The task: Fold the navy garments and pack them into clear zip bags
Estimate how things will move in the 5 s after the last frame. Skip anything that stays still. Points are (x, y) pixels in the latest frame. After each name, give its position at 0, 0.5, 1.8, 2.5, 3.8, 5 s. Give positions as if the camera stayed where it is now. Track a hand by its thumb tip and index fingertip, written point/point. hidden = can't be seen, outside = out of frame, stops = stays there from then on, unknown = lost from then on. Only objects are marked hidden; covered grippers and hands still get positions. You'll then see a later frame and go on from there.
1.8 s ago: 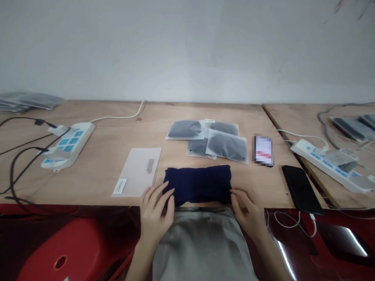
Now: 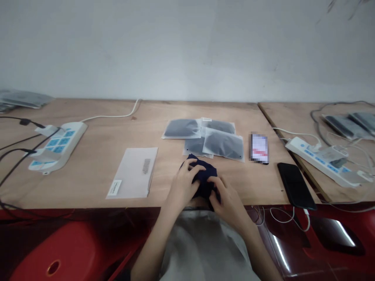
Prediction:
navy garment: (202, 176) (207, 179) (193, 176) (197, 175) (212, 164) (205, 182)
left hand: (194, 179)/(205, 169) (224, 159)/(226, 157) (185, 176)/(182, 176) (191, 177)/(191, 165) (193, 166)/(200, 163) (169, 178)/(172, 167)
right hand: (215, 193)/(206, 181) (226, 187)/(219, 181) (217, 182)/(213, 174) (209, 171)/(204, 162) (199, 196)/(190, 187) (211, 176)/(219, 168)

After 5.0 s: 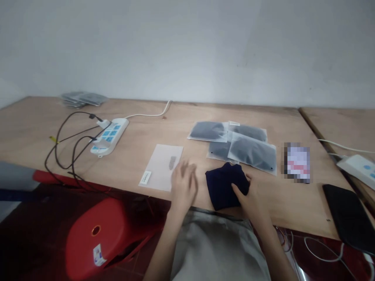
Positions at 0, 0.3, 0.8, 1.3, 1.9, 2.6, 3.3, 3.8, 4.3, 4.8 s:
navy garment: (227, 187) (228, 189) (235, 191) (235, 191) (232, 182) (227, 184) (224, 179) (224, 174) (222, 178) (217, 178)
clear zip bag: (162, 167) (162, 165) (195, 161) (210, 159) (205, 166) (199, 172) stops
left hand: (192, 176)/(196, 166) (171, 175)/(169, 173) (188, 177)/(191, 174) (205, 184)/(211, 167) (212, 193)/(219, 168) (210, 198)/(215, 172) (213, 171)/(215, 166) (215, 171)/(220, 167) (214, 172)/(217, 161) (218, 172)/(220, 160)
right hand: (235, 182)/(243, 174) (234, 187)/(238, 183) (245, 189)/(244, 177) (246, 189)/(242, 182) (234, 180)/(237, 173) (230, 179)/(230, 172) (220, 187)/(209, 179) (207, 187)/(203, 171) (219, 197)/(214, 178) (216, 197)/(216, 176)

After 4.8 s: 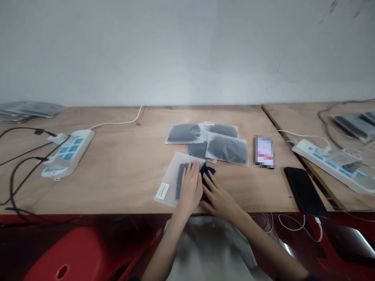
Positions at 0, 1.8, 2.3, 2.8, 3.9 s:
navy garment: (198, 181) (184, 173) (184, 174) (185, 173) (195, 169)
clear zip bag: (179, 180) (182, 172) (182, 173) (183, 172) (195, 169)
left hand: (198, 174)/(200, 162) (197, 176)/(201, 160) (184, 203)/(167, 185) unknown

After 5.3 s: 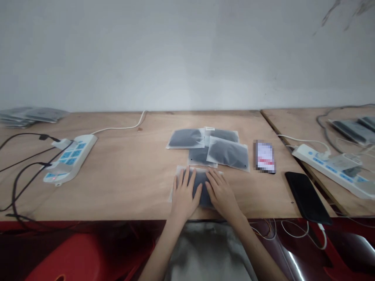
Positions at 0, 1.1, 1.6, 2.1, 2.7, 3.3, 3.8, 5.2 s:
navy garment: (199, 188) (199, 184) (199, 184) (197, 182) (196, 183) (196, 187) (189, 188) (179, 156)
clear zip bag: (197, 188) (197, 184) (197, 184) (195, 183) (194, 184) (198, 187) (189, 188) (179, 156)
left hand: (199, 185)/(196, 170) (199, 186)/(199, 171) (198, 188)/(201, 172) (196, 188)/(197, 171) (196, 187)/(198, 171) (172, 179)/(171, 178) (167, 178)/(165, 184) (190, 157)/(188, 145)
right hand: (208, 183)/(204, 173) (206, 190)/(201, 176) (204, 187)/(203, 172) (201, 186)/(200, 169) (200, 184)/(198, 171) (220, 179)/(219, 186) (215, 178)/(212, 185) (198, 130)/(196, 128)

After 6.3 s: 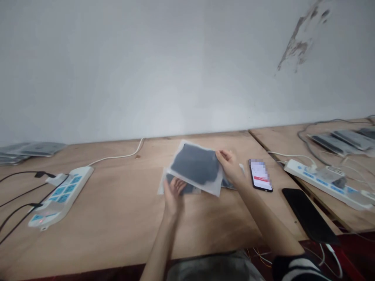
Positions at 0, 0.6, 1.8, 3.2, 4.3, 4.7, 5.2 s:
navy garment: (196, 165) (204, 223) (237, 236) (198, 217) (208, 221) (212, 215) (209, 215)
clear zip bag: (196, 167) (205, 224) (237, 236) (197, 217) (140, 225) stops
left hand: (172, 176)/(183, 172) (191, 233)/(185, 228) (183, 239)/(188, 238) (159, 203)/(156, 190) unknown
right hand: (216, 151)/(212, 155) (230, 208)/(226, 202) (195, 234)/(191, 239) (209, 219)/(202, 213) (224, 236)/(220, 247) (226, 221)/(226, 217) (221, 219)/(224, 226)

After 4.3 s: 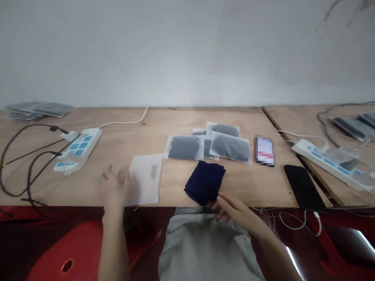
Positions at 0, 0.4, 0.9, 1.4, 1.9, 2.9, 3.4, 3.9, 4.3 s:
navy garment: (205, 182) (209, 179) (206, 179) (209, 180) (206, 183) (207, 185) (207, 184) (194, 186) (201, 185)
right hand: (218, 195)/(213, 203) (222, 185)/(222, 183) (217, 184)/(219, 189) (223, 187)/(227, 190) (229, 179)/(227, 175) (224, 197)/(223, 180) (222, 205)/(223, 183) (224, 204)/(227, 182) (241, 198)/(239, 184)

